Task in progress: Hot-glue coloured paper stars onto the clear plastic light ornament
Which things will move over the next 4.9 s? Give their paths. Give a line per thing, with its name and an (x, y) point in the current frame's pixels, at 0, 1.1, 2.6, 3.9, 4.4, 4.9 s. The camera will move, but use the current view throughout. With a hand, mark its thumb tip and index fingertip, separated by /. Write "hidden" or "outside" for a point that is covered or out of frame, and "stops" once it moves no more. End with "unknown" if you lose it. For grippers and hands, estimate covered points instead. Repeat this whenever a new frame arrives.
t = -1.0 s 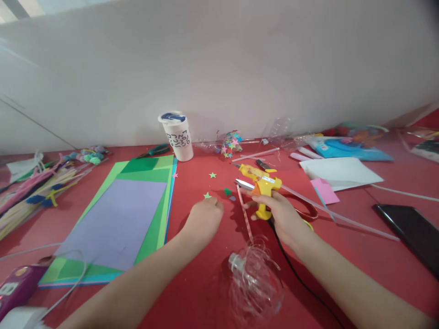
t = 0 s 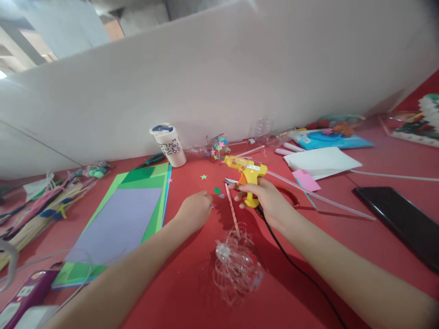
yellow hot glue gun: (250, 173) (242, 187) hidden hidden (258, 197) (253, 202)
small purple paper star: hidden (228, 217) (201, 196) (199, 196) (206, 200) (227, 218)
left hand: (215, 211)/(213, 202) (224, 214)/(225, 220) (199, 197)/(198, 202) (198, 198)/(198, 203) (205, 201)/(201, 205) (225, 219)/(223, 219)
right hand: (238, 187)/(238, 183) (230, 213)/(236, 207) unknown

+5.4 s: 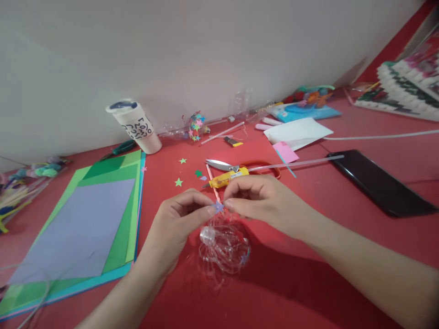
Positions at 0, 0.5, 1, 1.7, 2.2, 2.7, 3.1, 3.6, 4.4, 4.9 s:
clear plastic light ornament: (225, 249) (227, 246) (211, 243) (214, 250) (213, 250) (205, 244) (208, 247) (211, 255) (206, 255) (205, 250)
small purple paper star: (219, 207) (233, 194) (226, 208) (219, 213) (221, 222) (215, 222) (220, 218) (216, 224) (213, 222) (219, 216)
left hand: (217, 206)/(214, 211) (219, 249)/(230, 221) (202, 233)/(204, 219) (205, 232)/(209, 228) (190, 245)/(200, 238) (186, 228)/(189, 229) (188, 243)/(203, 231) (192, 254)/(205, 240) (198, 244)/(201, 233) (193, 236)/(200, 225)
right hand: (229, 204)/(229, 209) (242, 191)/(247, 198) (233, 206)/(238, 212) (228, 207)/(227, 218) (231, 218)/(228, 226) (224, 219)/(224, 228) (229, 214)/(229, 223) (226, 219)/(223, 229) (220, 214)/(224, 227) (226, 209)/(227, 221)

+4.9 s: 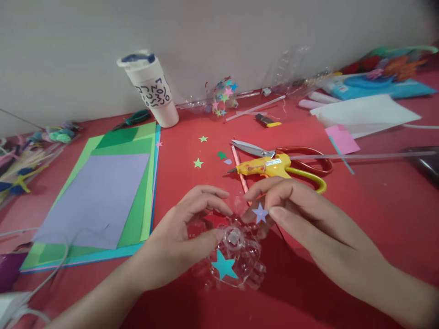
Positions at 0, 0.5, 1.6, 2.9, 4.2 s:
small purple paper star: (260, 214) (262, 223) (242, 221) (236, 226) (236, 224)
left hand: (221, 231)/(231, 220) (213, 229)/(218, 239) (225, 223)/(230, 233) stops
right hand: (272, 207)/(273, 223) (273, 213)/(274, 229) (256, 223)/(248, 234) (250, 232)/(242, 238) (248, 231)/(240, 233)

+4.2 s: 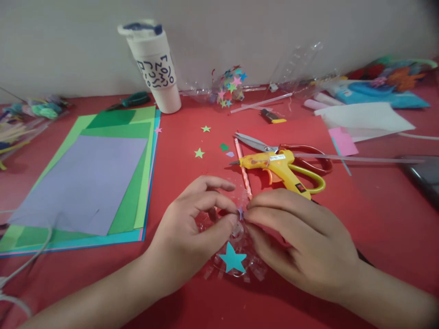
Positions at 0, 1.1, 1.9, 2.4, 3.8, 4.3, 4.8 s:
left hand: (228, 214)/(237, 223) (228, 215)/(237, 224) (227, 213)/(235, 221) (228, 214)/(236, 224) (221, 213)/(236, 224) (230, 213)/(233, 226) (220, 199)/(226, 214)
right hand: (253, 222)/(245, 223) (258, 221)/(244, 219) (256, 226)/(241, 227) (257, 228)/(244, 234) (255, 212)/(251, 221) (250, 217)/(248, 223) (271, 216)/(256, 219)

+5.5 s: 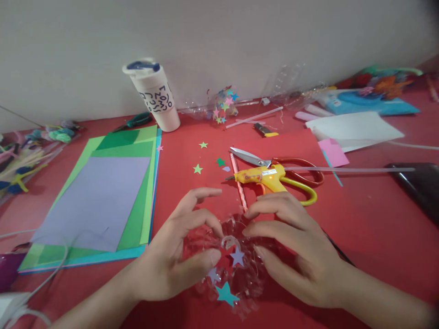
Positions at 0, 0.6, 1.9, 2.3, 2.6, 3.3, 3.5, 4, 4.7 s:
clear plastic light ornament: (229, 261) (224, 261) (241, 260) (250, 239) (257, 182) (245, 154) (250, 154) (246, 155) (244, 155)
small purple paper star: (237, 257) (240, 255) (246, 246) (261, 208) (274, 138) (259, 128) (267, 131) (265, 138) (263, 141)
left hand: (220, 250)/(224, 242) (217, 241)/(220, 247) (230, 242)/(238, 228) (242, 236)/(243, 218) (252, 189)/(252, 173) (247, 181)/(220, 143) (250, 186)/(223, 150) (253, 188)/(226, 153) (245, 189)/(229, 153)
right hand: (263, 242)/(249, 240) (252, 248)/(245, 253) (257, 225)/(249, 222) (258, 196)/(246, 187) (313, 106)/(290, 113) (288, 154)/(262, 159) (298, 138)/(281, 155) (290, 148)/(269, 149) (273, 194)/(241, 165)

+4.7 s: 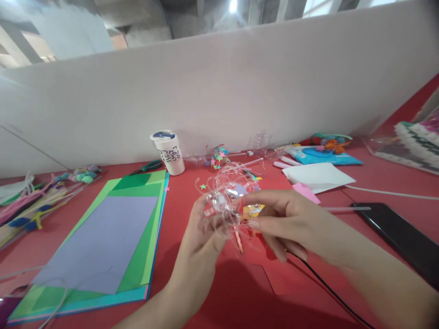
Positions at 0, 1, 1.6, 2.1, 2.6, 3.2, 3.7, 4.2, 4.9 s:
clear plastic light ornament: (230, 197) (239, 207) (243, 206) (232, 201) (234, 213) (232, 215) (230, 217) (234, 220) (233, 220)
small purple paper star: (240, 189) (258, 189) (253, 187) (250, 185) (235, 198) (227, 198) (218, 198) (229, 206) (233, 191)
left hand: (230, 219)/(220, 196) (223, 213)/(227, 200) (227, 217)/(229, 200) (222, 211)/(215, 196) (222, 213)/(219, 198) (220, 217)/(213, 201) (216, 218)/(210, 202) (222, 226)/(220, 200) (225, 218)/(218, 216)
right hand: (248, 223)/(230, 204) (251, 230)/(257, 235) (250, 233)/(277, 249) (260, 212)/(257, 214) (263, 212)/(247, 214) (273, 221)/(252, 225) (279, 197)/(268, 208) (264, 210)/(259, 218) (259, 202)/(254, 206)

